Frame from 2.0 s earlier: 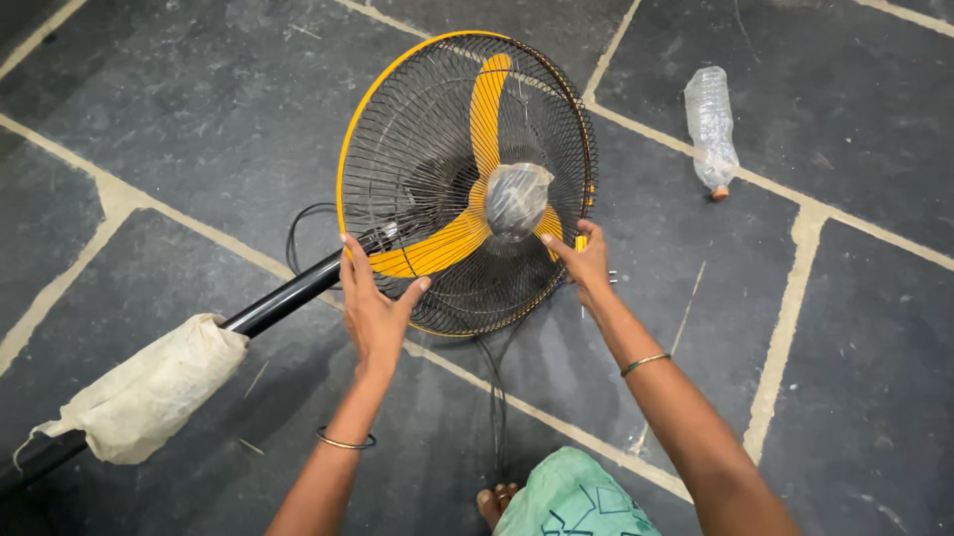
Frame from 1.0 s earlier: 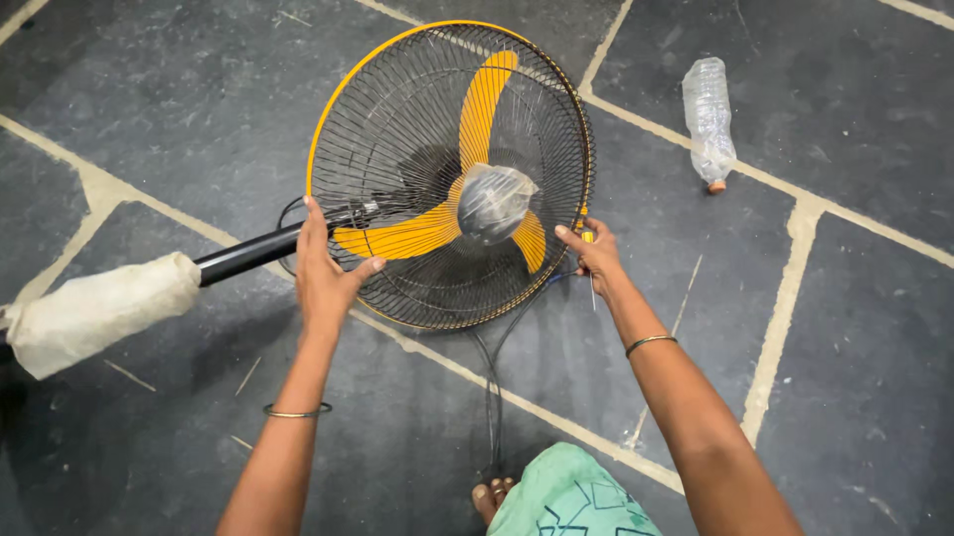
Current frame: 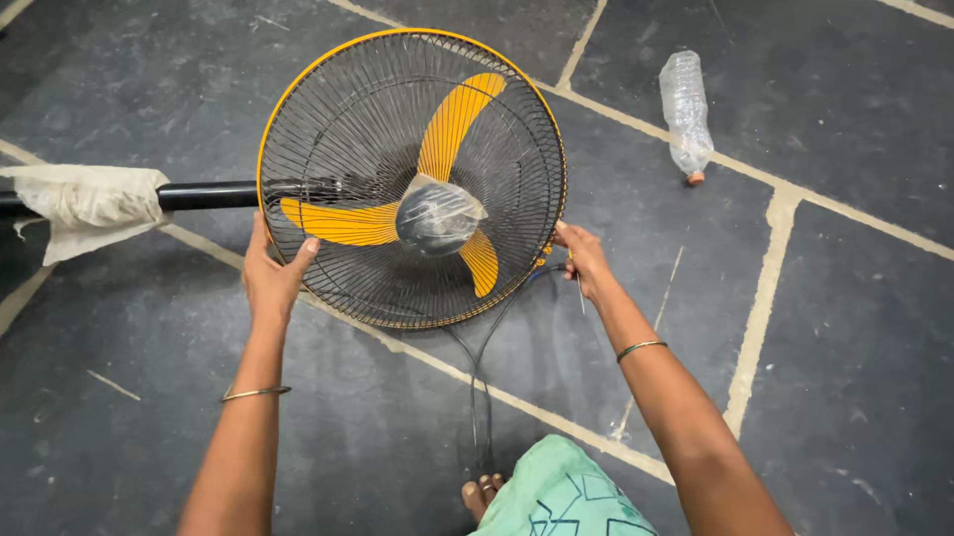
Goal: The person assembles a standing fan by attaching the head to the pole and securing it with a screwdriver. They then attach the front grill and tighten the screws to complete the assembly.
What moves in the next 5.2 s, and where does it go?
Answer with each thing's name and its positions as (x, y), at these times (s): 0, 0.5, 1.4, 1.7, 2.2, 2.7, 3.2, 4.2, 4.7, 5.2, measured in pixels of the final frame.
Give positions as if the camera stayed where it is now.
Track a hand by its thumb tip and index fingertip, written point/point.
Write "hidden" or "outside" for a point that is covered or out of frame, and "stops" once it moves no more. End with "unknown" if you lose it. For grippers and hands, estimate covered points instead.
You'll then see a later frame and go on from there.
yellow-handled screwdriver: (577, 275) (575, 275) (598, 297) (599, 303) hidden hidden hidden (525, 313) (532, 311) (532, 309)
left hand: (319, 242)/(263, 206) (363, 254)/(267, 232) (340, 248)/(249, 214) (335, 244)/(248, 203) (321, 233)/(252, 217) (348, 238)/(300, 209) (378, 279)/(359, 246) (477, 337)/(480, 331) stops
right hand: (560, 226)/(555, 231) (559, 210)/(555, 213) (547, 231)/(551, 243) (539, 240)/(550, 253) (527, 250)/(544, 263) (515, 268)/(526, 281) (508, 279)/(519, 286) (545, 293)/(539, 303) (551, 301)/(545, 302) (552, 298)/(547, 298)

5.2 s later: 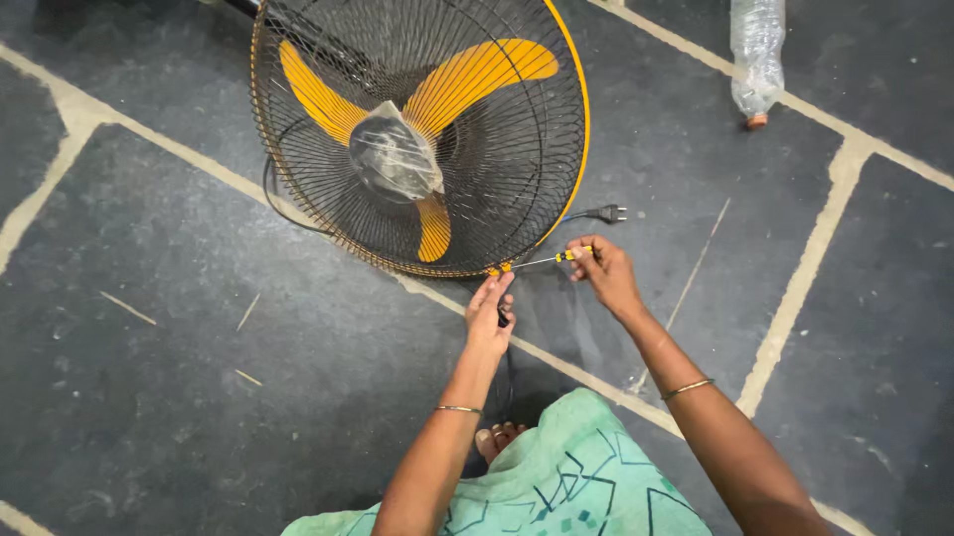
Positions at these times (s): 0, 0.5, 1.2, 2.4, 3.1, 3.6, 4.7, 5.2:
small black knob screw: (502, 317) (497, 315) (444, 315) (425, 344) stops
left hand: (496, 282)/(496, 276) (478, 280)/(497, 273) (452, 315)/(452, 307) (489, 283)/(491, 279) stops
right hand: (577, 248)/(571, 248) (573, 263)/(566, 256) (576, 257)/(570, 246) (560, 250)/(558, 244) (558, 241)/(566, 251) (560, 259)/(554, 254) (563, 269)/(566, 260) (564, 267)/(546, 251)

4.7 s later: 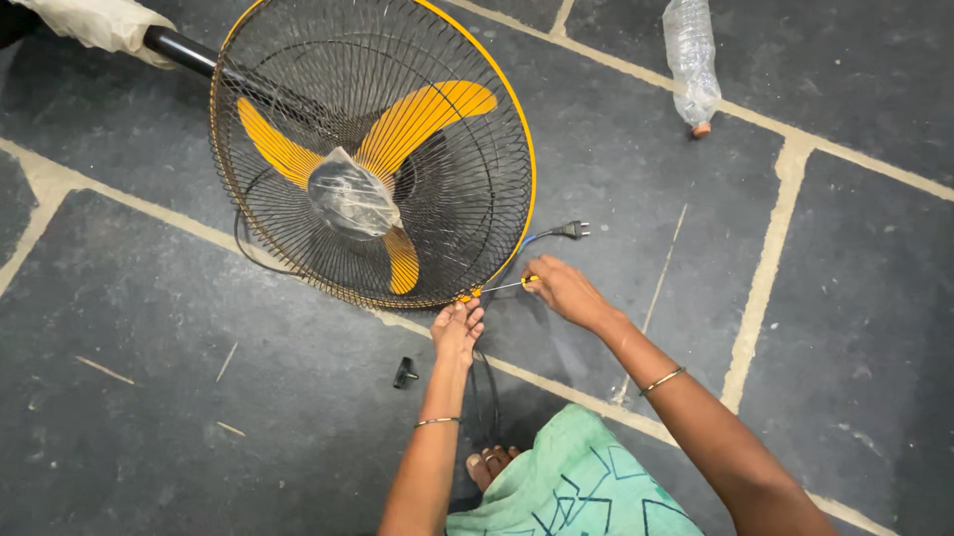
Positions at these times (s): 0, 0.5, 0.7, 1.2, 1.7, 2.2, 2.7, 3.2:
right hand: (527, 287)/(529, 279) (527, 285)/(508, 272) (515, 296)/(524, 292) (515, 295)/(516, 287) stops

